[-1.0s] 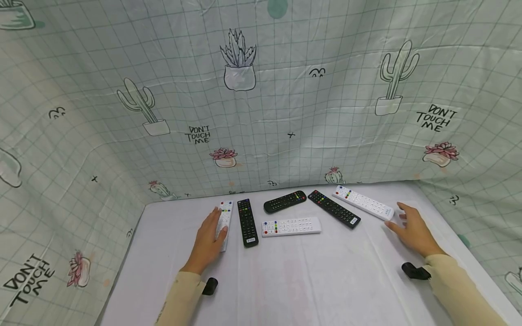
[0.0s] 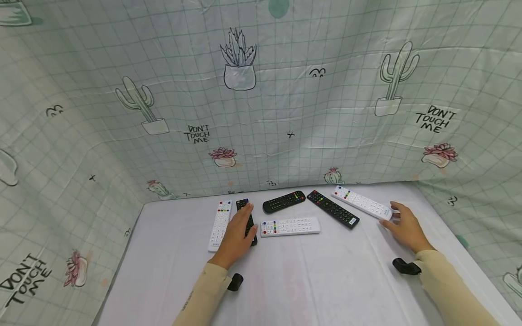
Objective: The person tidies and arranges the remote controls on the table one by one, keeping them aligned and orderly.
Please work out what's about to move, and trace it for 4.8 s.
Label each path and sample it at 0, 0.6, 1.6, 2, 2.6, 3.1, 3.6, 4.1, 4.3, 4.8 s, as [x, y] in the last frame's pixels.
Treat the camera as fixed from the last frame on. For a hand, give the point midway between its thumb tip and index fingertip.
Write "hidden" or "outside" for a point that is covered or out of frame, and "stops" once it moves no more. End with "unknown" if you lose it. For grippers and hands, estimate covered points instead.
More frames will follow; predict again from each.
white remote control with blue logo: [362, 203] [362, 203] [363, 203] [368, 206] [375, 213] [381, 217] [388, 223] [396, 229] [398, 232] [403, 241]
left hand: [257, 214] [279, 214] [306, 210] [313, 212] [325, 213] [342, 215] [352, 219] [361, 223] [364, 224] [369, 230]
right hand: [386, 212] [385, 211] [386, 214] [392, 218] [400, 225] [407, 231] [415, 237] [424, 243] [427, 246] [432, 253]

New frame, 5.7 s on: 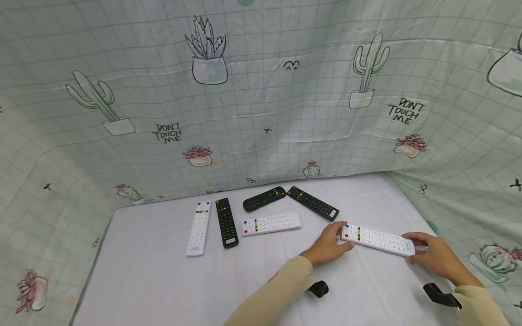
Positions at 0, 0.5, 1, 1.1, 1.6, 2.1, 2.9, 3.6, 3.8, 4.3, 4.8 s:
white remote control with blue logo: [378, 240] [362, 238] [336, 239] [331, 240] [311, 248] [292, 255] [261, 276] [238, 290] [233, 294] [222, 302] [214, 305]
left hand: [350, 231] [332, 231] [305, 233] [301, 235] [281, 245] [264, 252] [235, 264] [217, 269] [214, 269] [210, 272] [207, 274]
right hand: [405, 246] [388, 244] [364, 243] [359, 243] [337, 247] [319, 253] [289, 280] [263, 302] [256, 307] [240, 316] [230, 320]

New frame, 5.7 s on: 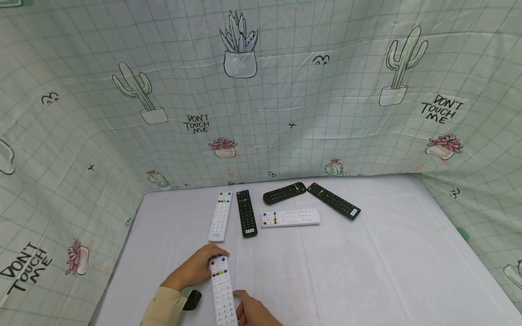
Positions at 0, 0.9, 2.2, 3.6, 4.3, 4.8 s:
white remote control with blue logo: [223, 292] [215, 293] [220, 277] stops
left hand: [225, 262] [226, 259] [238, 238] [287, 213] [300, 203] [306, 198]

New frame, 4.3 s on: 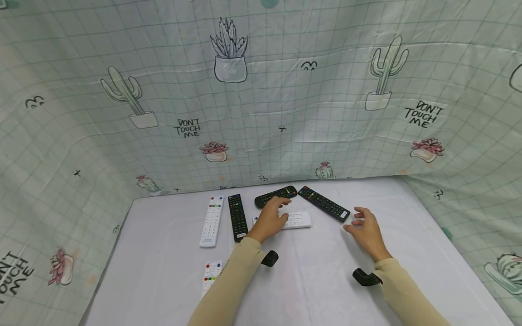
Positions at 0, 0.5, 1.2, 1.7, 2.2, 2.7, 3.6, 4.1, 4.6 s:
long black remote control: [324, 204] [324, 204] [325, 203] [325, 204] [328, 208] [330, 209] [323, 216] [311, 228] [298, 240]
left hand: [291, 206] [297, 200] [303, 197] [306, 196] [309, 199] [310, 198] [298, 204] [287, 218] [272, 231]
right hand: [350, 216] [348, 214] [342, 214] [344, 216] [348, 219] [350, 220] [346, 228] [336, 237] [324, 246]

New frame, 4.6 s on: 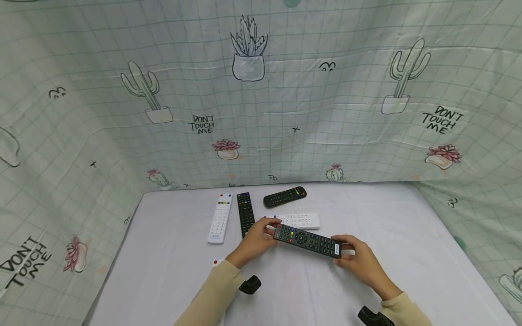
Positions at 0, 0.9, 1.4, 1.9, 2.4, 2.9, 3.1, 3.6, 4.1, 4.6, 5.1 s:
long black remote control: [308, 241] [280, 269] [266, 279] [254, 286] [251, 290] [250, 294] [249, 294] [248, 296] stops
left hand: [282, 231] [256, 252] [247, 255] [242, 254] [246, 256] [247, 259] [248, 260] [247, 261] [248, 263] [253, 254] [267, 232]
right hand: [334, 249] [307, 280] [289, 294] [270, 301] [260, 306] [257, 308] [256, 308] [253, 309] [253, 310] [262, 304] [291, 261]

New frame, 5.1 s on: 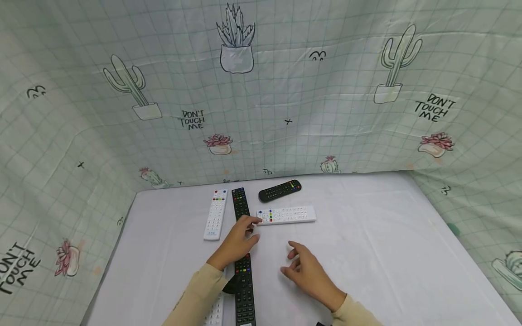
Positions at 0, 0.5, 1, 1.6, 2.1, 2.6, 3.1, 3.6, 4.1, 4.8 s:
white remote control: [286, 215] [286, 215] [286, 215] [287, 215] [291, 219] [293, 224] [292, 230] [289, 237] [288, 248] [283, 261]
left hand: [262, 227] [266, 217] [268, 215] [271, 215] [271, 217] [268, 220] [266, 226] [261, 230] [261, 234] [261, 236]
right hand: [287, 255] [312, 224] [318, 217] [312, 215] [318, 220] [321, 226] [321, 232] [318, 241] [312, 259] [303, 278]

